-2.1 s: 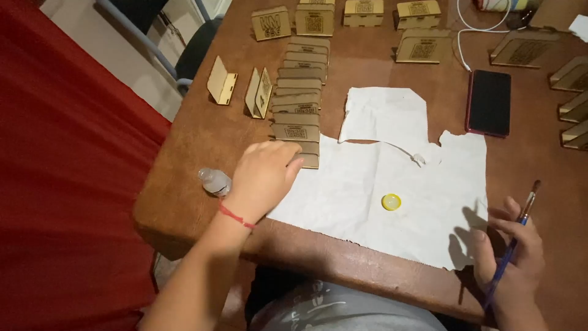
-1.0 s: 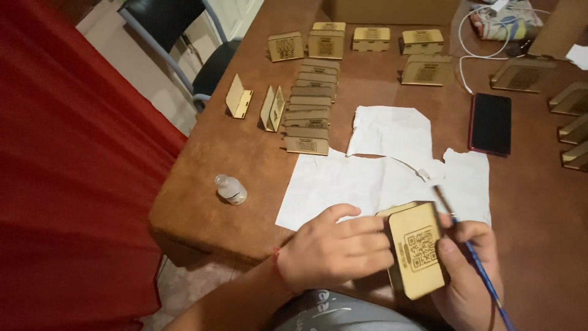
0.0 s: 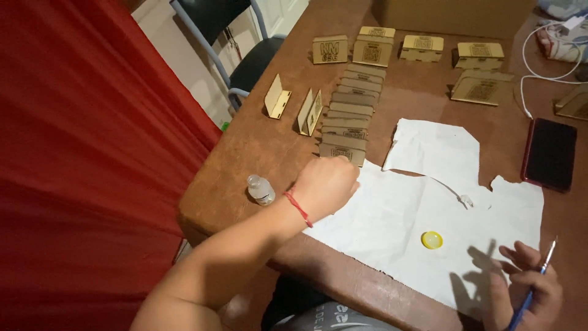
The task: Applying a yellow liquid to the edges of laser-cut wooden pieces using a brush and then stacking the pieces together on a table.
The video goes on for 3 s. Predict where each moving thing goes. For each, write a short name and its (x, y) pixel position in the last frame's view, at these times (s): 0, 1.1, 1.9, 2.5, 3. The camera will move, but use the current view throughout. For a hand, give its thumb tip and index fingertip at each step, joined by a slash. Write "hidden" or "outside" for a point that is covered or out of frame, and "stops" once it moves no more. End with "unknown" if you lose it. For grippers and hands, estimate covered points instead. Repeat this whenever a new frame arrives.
blue paintbrush: (533, 290) (538, 281) (515, 271) (567, 329) outside
wooden QR code napkin holder: (310, 112) (309, 115) (380, 160) (490, 251) (471, 307)
left hand: (357, 185)/(342, 185) (297, 113)/(307, 106) (372, 144)/(386, 138) (464, 276)/(472, 218) (440, 301)/(494, 249)
right hand: (495, 273)/(515, 277) (502, 270)/(520, 271) (468, 251)/(494, 242) (501, 300)/(558, 304) outside

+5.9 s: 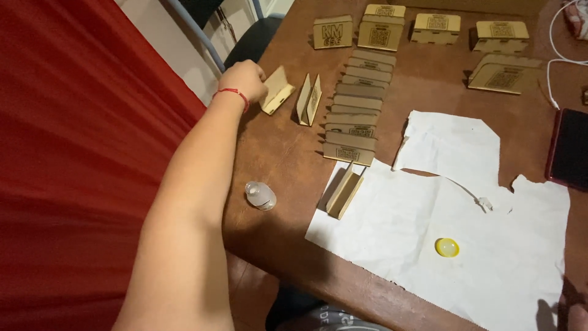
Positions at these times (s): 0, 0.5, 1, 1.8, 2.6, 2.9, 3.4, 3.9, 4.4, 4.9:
wooden QR code napkin holder: (345, 191) (345, 191) (345, 191) (345, 191) (345, 191) (345, 191) (352, 189) (365, 226) (482, 252) (448, 167)
L-shaped wooden piece with slotted base: (276, 90) (256, 81) (274, 134) (281, 145) stops
left hand: (254, 92)/(254, 90) (230, 73)/(239, 70) (259, 117)/(267, 116) (195, 200)/(266, 179) (268, 260)/(236, 233) (318, 250)/(326, 239) (382, 197)/(360, 167) (373, 261)/(370, 259) (511, 300)/(525, 253) (444, 186)/(460, 157)

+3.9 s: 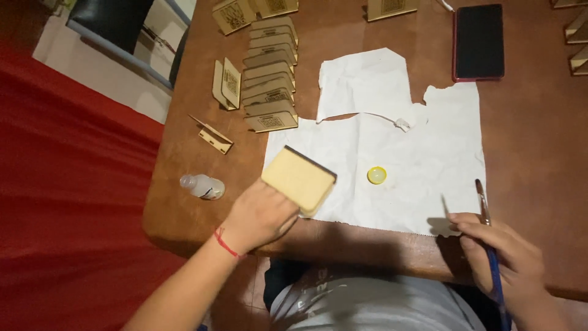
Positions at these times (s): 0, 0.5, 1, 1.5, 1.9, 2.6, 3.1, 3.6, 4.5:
blue paintbrush: (492, 256) (454, 191) (488, 196) (432, 157) (421, 155) (445, 139) (447, 135) (429, 129) (463, 165)
wooden QR code napkin holder: (300, 180) (383, 165) (349, 101) (356, 117) (357, 112) (358, 116) (362, 121) (366, 129) (372, 136)
left hand: (299, 207)/(296, 206) (394, 195)/(402, 151) (333, 118)/(346, 87) (346, 133)/(347, 90) (343, 134)/(345, 88) (344, 125)/(343, 89) (340, 119)/(355, 100) (341, 121)/(359, 103) (345, 125)/(364, 103)
right hand: (464, 238)/(459, 226) (416, 170)/(421, 147) (427, 181)/(418, 176) (389, 168)/(390, 168) (384, 169)/(387, 164) (393, 156)/(403, 154) (423, 132)/(428, 147) (374, 122)/(383, 121) (401, 142)/(392, 135)

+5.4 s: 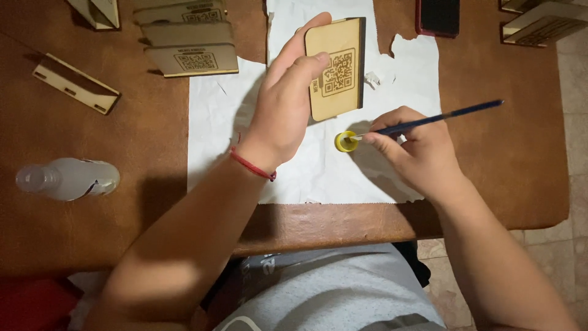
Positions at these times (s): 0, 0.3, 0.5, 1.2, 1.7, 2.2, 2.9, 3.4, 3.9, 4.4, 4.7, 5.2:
blue paintbrush: (424, 120) (435, 108) (431, 110) (478, 73) (435, 142) (455, 123) (467, 112) (455, 144) (468, 157) (501, 158) (503, 162) (483, 188)
wooden QR code napkin holder: (335, 69) (333, 69) (336, 71) (348, 85) (348, 86) (355, 89) (369, 98) (372, 96) (374, 103) (379, 109) (376, 114) (370, 128)
left hand: (320, 57)/(328, 18) (319, 56)/(327, 18) (319, 55)/(331, 20) (322, 62)/(343, 40) (320, 58)/(347, 41) (320, 51)/(358, 37) (309, 39)/(381, 45) (306, 42)/(379, 47) (307, 44)/(377, 55) (311, 46)/(389, 57) (317, 48)/(389, 63) (352, 73)/(390, 86)
right hand: (366, 137)/(375, 131) (385, 119)/(393, 124) (396, 111)/(402, 124) (471, 64)/(462, 80) (361, 128)/(360, 130) (370, 137)/(381, 130) (378, 105)/(400, 106) (372, 129)/(369, 136) (388, 154)/(394, 152) (412, 123)/(413, 128) (409, 144)/(415, 155) (407, 161)/(416, 157)

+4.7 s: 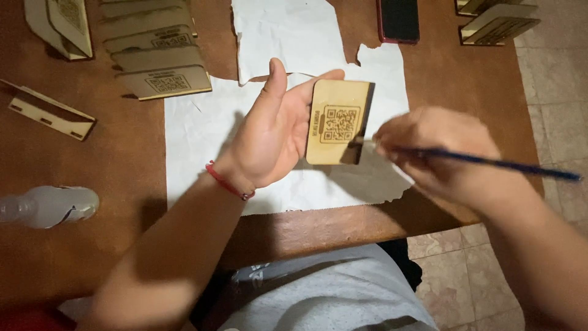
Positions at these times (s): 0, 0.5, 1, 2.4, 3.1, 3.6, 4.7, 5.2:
blue paintbrush: (464, 158) (442, 184) (460, 168) (456, 131) (452, 161) (440, 149) (437, 144) (446, 130)
wooden QR code napkin holder: (339, 122) (336, 136) (345, 118) (339, 124) stops
left hand: (273, 66)/(348, 74) (312, 86)/(351, 95) (325, 114)/(353, 77) (317, 105)/(346, 105) (317, 103)/(352, 105) (317, 98)/(360, 105) (298, 75)/(365, 92) (292, 75)/(367, 99)
right hand: (378, 147)/(385, 158) (372, 164)/(379, 160) (387, 135)/(402, 129) (377, 110)/(390, 113) (383, 144)/(391, 151) (351, 133)/(360, 136) (367, 129)/(380, 129) (365, 116)/(381, 113)

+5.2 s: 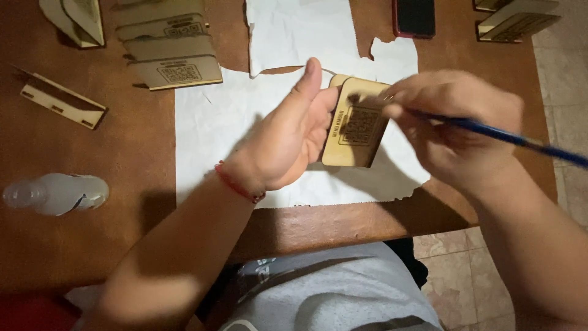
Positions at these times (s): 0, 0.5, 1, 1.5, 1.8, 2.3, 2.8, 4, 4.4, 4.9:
blue paintbrush: (469, 125) (467, 145) (404, 127) (409, 109) (410, 110) (416, 118) (426, 120) (444, 174) (453, 175) (464, 163)
wooden QR code napkin holder: (356, 121) (323, 69) (319, 63) (323, 65) (323, 65) (326, 67) (333, 75) (341, 85) (338, 86) (341, 99)
left hand: (310, 65)/(384, 93) (286, 47)/(330, 27) (303, 64)/(311, 17) (293, 57)/(311, 23) (288, 49)/(324, 27) (288, 51)/(332, 27) (278, 43)/(347, 33) (279, 53)/(355, 45) (277, 53)/(348, 44) (281, 51)/(361, 61)
right hand: (383, 109)/(400, 107) (403, 147)/(406, 140) (351, 141)/(358, 138) (361, 124)/(367, 128) (377, 113)/(385, 122) (384, 117)/(387, 128) (421, 111)/(416, 125) (370, 153)/(379, 151) (377, 156)/(384, 153) (378, 148)/(381, 160)

